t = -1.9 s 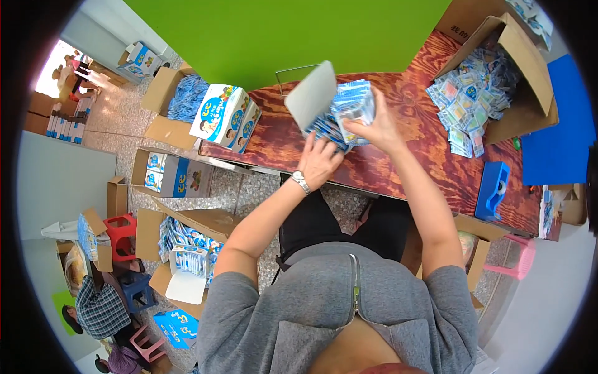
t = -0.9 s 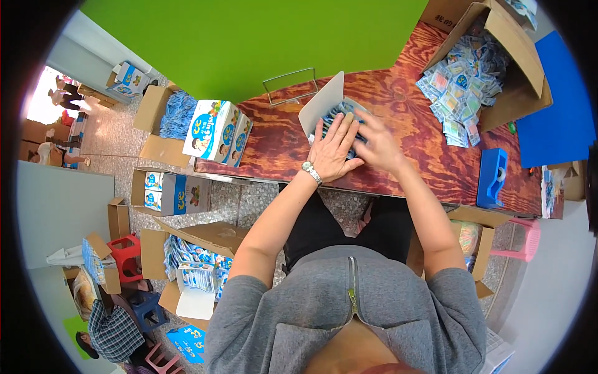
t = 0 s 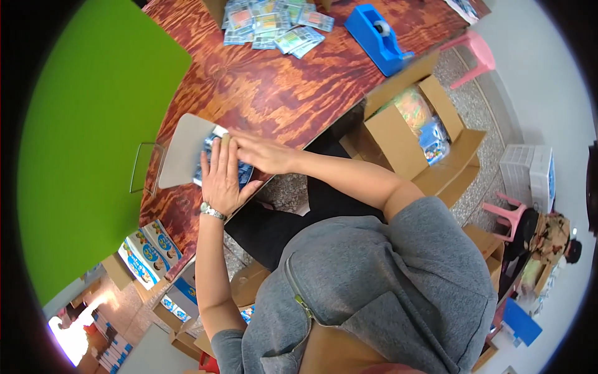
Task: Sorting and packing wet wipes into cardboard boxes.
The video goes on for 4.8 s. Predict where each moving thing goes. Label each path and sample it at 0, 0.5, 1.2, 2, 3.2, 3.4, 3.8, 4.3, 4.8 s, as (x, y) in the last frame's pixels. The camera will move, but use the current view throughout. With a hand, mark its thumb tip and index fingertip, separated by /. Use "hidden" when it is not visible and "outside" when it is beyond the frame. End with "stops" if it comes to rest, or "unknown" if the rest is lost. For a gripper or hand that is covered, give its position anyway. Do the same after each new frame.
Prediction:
white and blue wet wipe box: (217, 159) (232, 158) (237, 164) (241, 161) (238, 157) (239, 159) (240, 158) (240, 156) (243, 147)
bunch of blue wet wipe packets: (222, 154) (242, 154) hidden hidden hidden hidden hidden hidden hidden
left hand: (263, 181)/(234, 139) (267, 191)/(259, 148) (253, 198)/(221, 184) (247, 194)/(229, 160) (244, 185)/(235, 162) (246, 186)/(237, 164) (254, 195)/(230, 163) (251, 190)/(227, 163) (265, 175)/(253, 148)
right hand: (240, 162)/(231, 136) (192, 91)/(191, 114) (227, 166)/(213, 172) (268, 176)/(230, 153) (270, 157)/(241, 162) (273, 165)/(241, 167) (273, 163)/(244, 166) (261, 178)/(239, 185) (278, 153)/(261, 153)

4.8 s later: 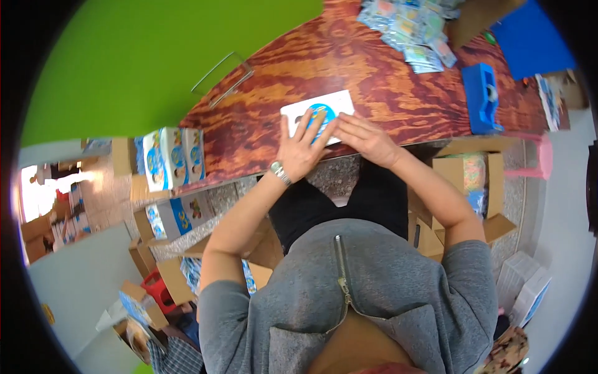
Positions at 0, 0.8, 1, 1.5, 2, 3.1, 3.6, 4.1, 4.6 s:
white and blue wet wipe box: (319, 118) (307, 122) (307, 121) (318, 118) (319, 114) (115, 187) (139, 166) (151, 165) (138, 197)
left hand: (323, 153)/(328, 123) (304, 150)/(314, 127) (307, 148)/(314, 126) (323, 148)/(319, 119) (322, 143)/(330, 128) (134, 199)/(112, 195) (162, 176)/(131, 170) (164, 209)/(168, 194) (160, 208)/(161, 191)
right hand: (348, 140)/(334, 132) (490, 116)/(487, 120) (463, 136)/(459, 138) (331, 134)/(327, 125) (333, 140)/(337, 117) (264, 142)/(252, 122) (266, 146)/(257, 130) (177, 130)/(181, 126) (160, 164)/(158, 158)

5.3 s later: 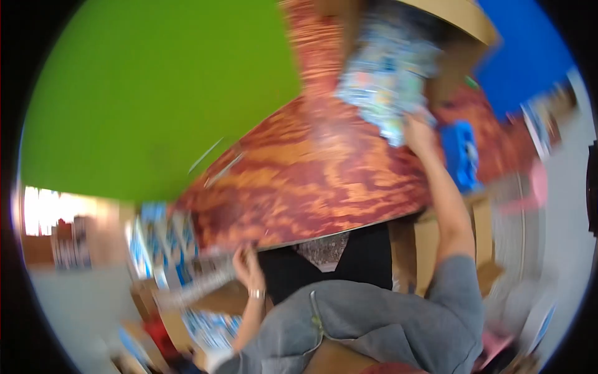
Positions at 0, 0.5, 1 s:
white-lidded box of wipe packets: (217, 344) (217, 344) (223, 333)
left hand: (250, 249)/(242, 246) (253, 325)/(254, 324) (234, 340)/(238, 339)
right hand: (408, 124)/(408, 119) (328, 192)/(317, 190) (284, 234)/(270, 237)

